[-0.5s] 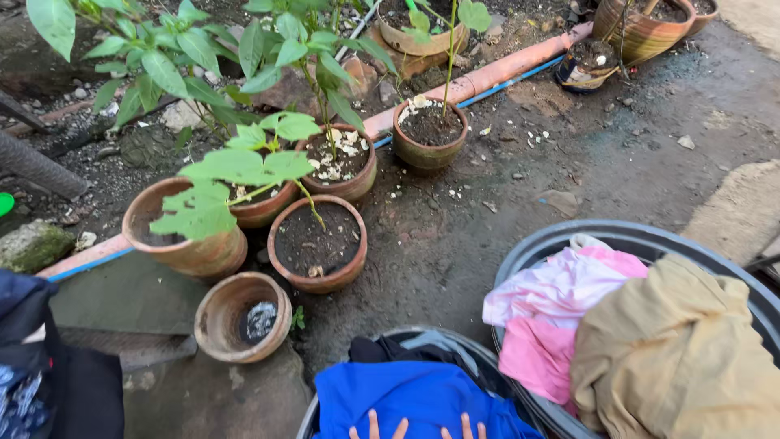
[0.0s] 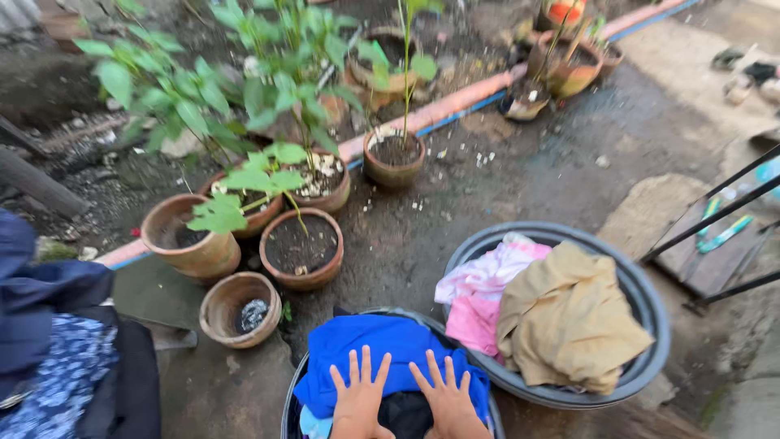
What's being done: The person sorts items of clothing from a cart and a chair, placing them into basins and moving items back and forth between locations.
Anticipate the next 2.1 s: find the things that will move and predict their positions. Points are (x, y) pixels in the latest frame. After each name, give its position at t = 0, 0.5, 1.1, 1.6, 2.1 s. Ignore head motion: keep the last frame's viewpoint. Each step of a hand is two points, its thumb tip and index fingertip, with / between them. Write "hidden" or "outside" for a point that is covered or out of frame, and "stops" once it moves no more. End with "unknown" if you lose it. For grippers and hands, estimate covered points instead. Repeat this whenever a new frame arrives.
left hand: outside/(385, 354) outside/(345, 362) outside unknown
right hand: (432, 437)/(413, 362) outside/(410, 350) outside unknown

